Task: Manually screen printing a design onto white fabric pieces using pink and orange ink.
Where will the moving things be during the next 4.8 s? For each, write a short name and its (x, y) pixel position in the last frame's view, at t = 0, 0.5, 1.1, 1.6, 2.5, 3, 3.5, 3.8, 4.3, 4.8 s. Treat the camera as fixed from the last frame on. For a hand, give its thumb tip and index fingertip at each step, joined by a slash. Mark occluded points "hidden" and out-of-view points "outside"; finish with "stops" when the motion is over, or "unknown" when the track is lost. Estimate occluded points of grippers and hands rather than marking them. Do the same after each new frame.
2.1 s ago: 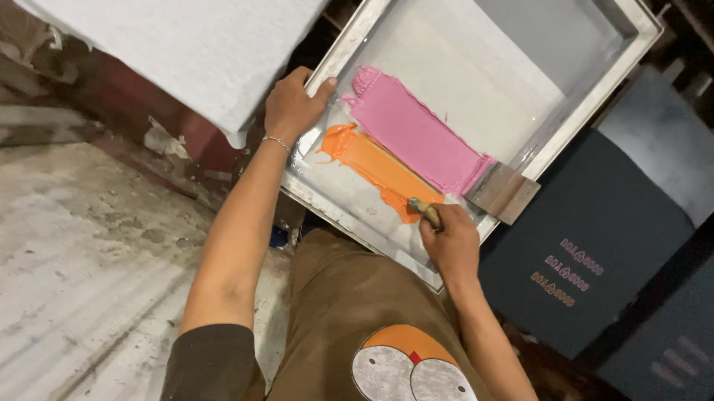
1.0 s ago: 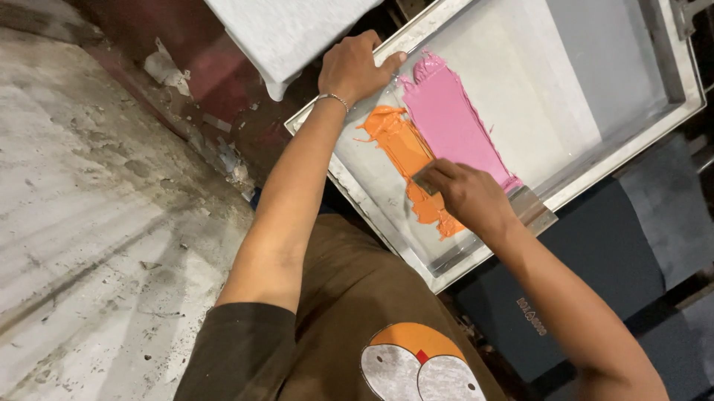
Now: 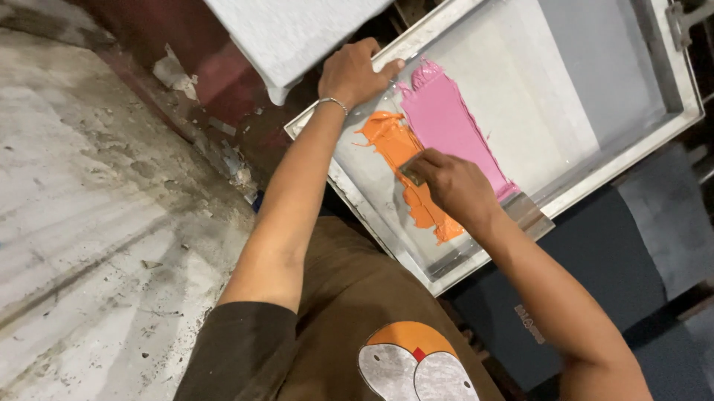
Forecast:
metal screen printing frame: (494, 111) (490, 112) (492, 111) (486, 111) (457, 113) (509, 197) (525, 203) (529, 211) (523, 202) (515, 192)
small blue-green squeegee: (414, 172) (454, 233) (409, 167) (437, 208) (426, 233) (451, 299) (472, 301) (479, 310) (473, 302) (467, 295)
left hand: (401, 63)/(376, 60) (400, 63)/(374, 59) (396, 61)/(369, 61) (389, 53)/(363, 51) (338, 53)/(319, 63) (372, 132)/(362, 133) (375, 148)/(358, 145) (386, 156)/(359, 138) (384, 149)/(360, 142) (384, 147)/(364, 137)
right hand: (435, 175)/(417, 174) (466, 232)/(448, 223) (433, 169)/(408, 168) (464, 215)/(433, 208) (431, 236)/(437, 234) (460, 304)/(460, 300) (480, 307)/(479, 299) (488, 315)/(482, 304) (482, 308)/(476, 296) (474, 300)/(471, 289)

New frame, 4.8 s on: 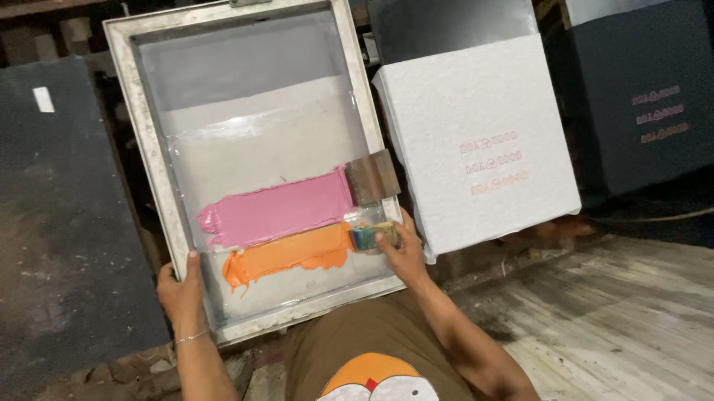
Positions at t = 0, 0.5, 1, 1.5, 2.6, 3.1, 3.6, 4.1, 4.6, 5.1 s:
small blue-green squeegee: (375, 235) (371, 235) (389, 249) (407, 284) (405, 272) (405, 269) (402, 265) (402, 261) (389, 243) (384, 237)
left hand: (194, 254)/(186, 263) (190, 257)/(180, 258) (277, 367)/(257, 391) (409, 347)/(403, 352) (408, 348)/(401, 356) (402, 352)/(395, 360) (403, 356)/(396, 356) (406, 354)/(399, 351) (380, 333)/(371, 323) (360, 294)/(361, 304)
right hand: (377, 233)/(377, 224) (384, 235)/(385, 222) (421, 250)/(422, 259) (447, 287)/(437, 283) (456, 277)/(436, 264) (452, 274)/(434, 263) (447, 271)/(431, 259) (446, 266)/(430, 265) (429, 241)/(417, 236) (412, 235)/(402, 232)

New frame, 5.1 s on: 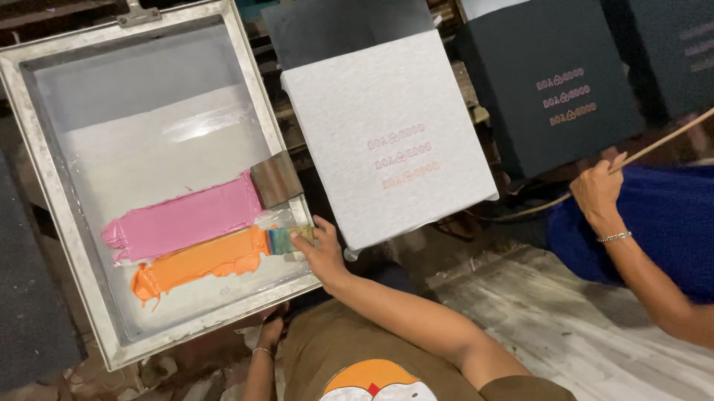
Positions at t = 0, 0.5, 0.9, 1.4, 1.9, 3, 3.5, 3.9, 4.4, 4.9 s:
small blue-green squeegee: (291, 239) (288, 238) (304, 227) (297, 232) stops
left hand: (287, 300)/(293, 310) (273, 322)/(279, 314) (268, 326)/(271, 326) (280, 318)/(281, 324) (393, 234)/(385, 216) (406, 212)/(372, 190) (427, 232)/(388, 220) (421, 234)/(390, 223) (422, 246)/(427, 261) (365, 289)/(363, 289)
right hand: (294, 233)/(295, 232) (287, 229)/(290, 228) (294, 226)/(304, 226) (286, 236)/(301, 216) (444, 191)/(457, 162) (472, 191)/(482, 146) (520, 187)/(519, 127) (530, 175)/(534, 121) (494, 170)/(497, 152) (482, 160)/(488, 146)

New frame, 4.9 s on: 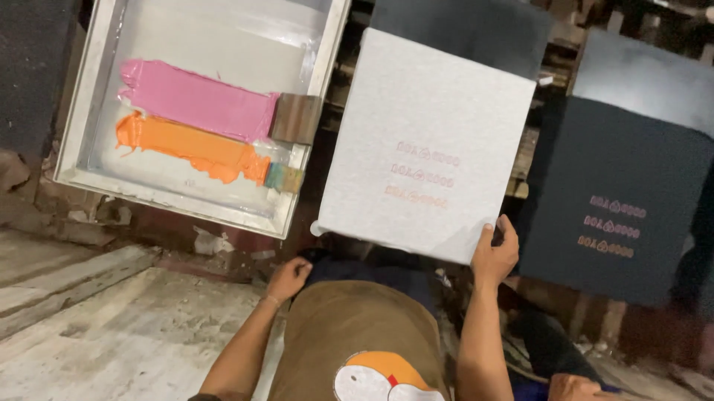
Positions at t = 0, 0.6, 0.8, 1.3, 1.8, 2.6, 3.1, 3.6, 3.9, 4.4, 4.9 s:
metal screen printing frame: (210, 69) (210, 69) (210, 69) (210, 69) (210, 69) (210, 69) (234, 61) (228, 59) (225, 60) (219, 57) (202, 49)
small blue-green squeegee: (284, 178) (284, 178) (284, 178) (284, 178) (284, 178) (284, 178) (284, 178) (254, 162) (234, 160) (208, 158) (81, 119)
left hand: (309, 268)/(309, 268) (356, 337)/(358, 337) (404, 358)/(405, 358) (498, 347)/(498, 348) unknown
right hand: (487, 230)/(502, 220) (451, 76)/(445, 61) (453, 57)/(446, 43) (459, 56)/(448, 46) (469, 37)/(456, 29) (273, 233)/(293, 200) (291, 226)/(309, 208) (238, 163)/(272, 157) (221, 154)/(235, 156) (193, 157)/(205, 156) (62, 111)/(66, 119)

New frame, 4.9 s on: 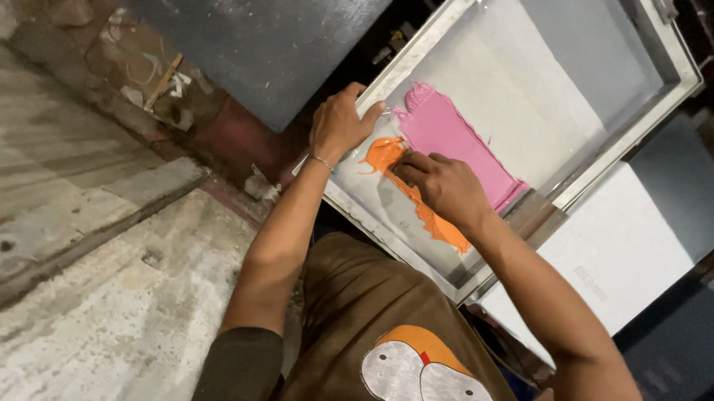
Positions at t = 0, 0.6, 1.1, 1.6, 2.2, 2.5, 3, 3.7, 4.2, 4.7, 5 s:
metal screen printing frame: (496, 111) (497, 117) (494, 108) (494, 116) (496, 110) (493, 116) (499, 124) (471, 116) (466, 109) (489, 125) (494, 113)
small blue-green squeegee: (399, 166) (460, 221) (397, 166) (452, 217) (398, 169) (419, 187) (476, 230) (488, 257) stops
wide brown wooden squeegee: (534, 217) (534, 217) (534, 217) (534, 217) (534, 217) (534, 217) (534, 217) (534, 217) (531, 213) (472, 148) (454, 133)
left hand: (380, 103)/(365, 95) (383, 104)/(363, 94) (382, 104)/(363, 94) (383, 104)/(364, 92) (384, 104)/(363, 93) (386, 104)/(366, 93) (390, 103)/(373, 97) (396, 103)/(379, 95) (394, 101)/(378, 93) (388, 101)/(371, 93) (385, 100)/(366, 94)
right hand: (412, 171)/(407, 177) (479, 229)/(454, 220) (413, 178)/(397, 176) (473, 225)/(447, 214) (420, 176)/(396, 171) (441, 193)/(411, 183) (492, 235)/(477, 235) (497, 259)/(517, 260) (557, 218)/(577, 222) (489, 155)/(493, 140) (463, 139)/(457, 135)

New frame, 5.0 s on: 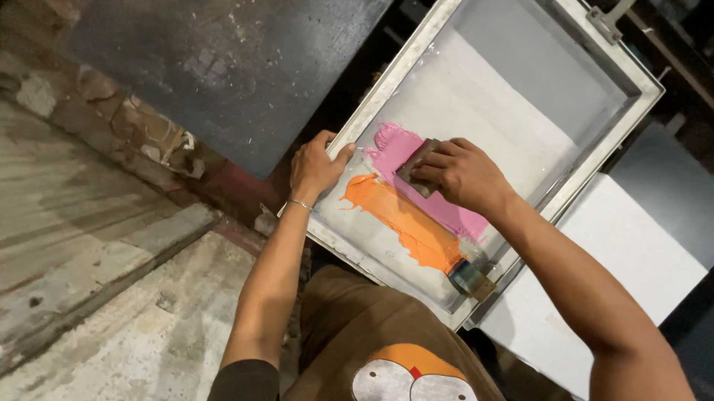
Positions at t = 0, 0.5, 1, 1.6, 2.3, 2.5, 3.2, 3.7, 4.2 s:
metal screen printing frame: (474, 139) (477, 141) (476, 143) (472, 140) (470, 144) (473, 139) (476, 141) (478, 150) (493, 159)
wide brown wooden squeegee: (422, 167) (417, 180) (479, 221) (408, 171) (491, 231) (429, 182) (452, 204) (485, 229) (515, 241)
right hand: (421, 175)/(415, 171) (413, 182)/(413, 182) (476, 228)/(471, 227) (407, 172)/(406, 172) (488, 231)/(478, 228) (432, 185)/(424, 183) (449, 204)/(450, 205) (485, 234)/(480, 230) (523, 236)/(532, 241)

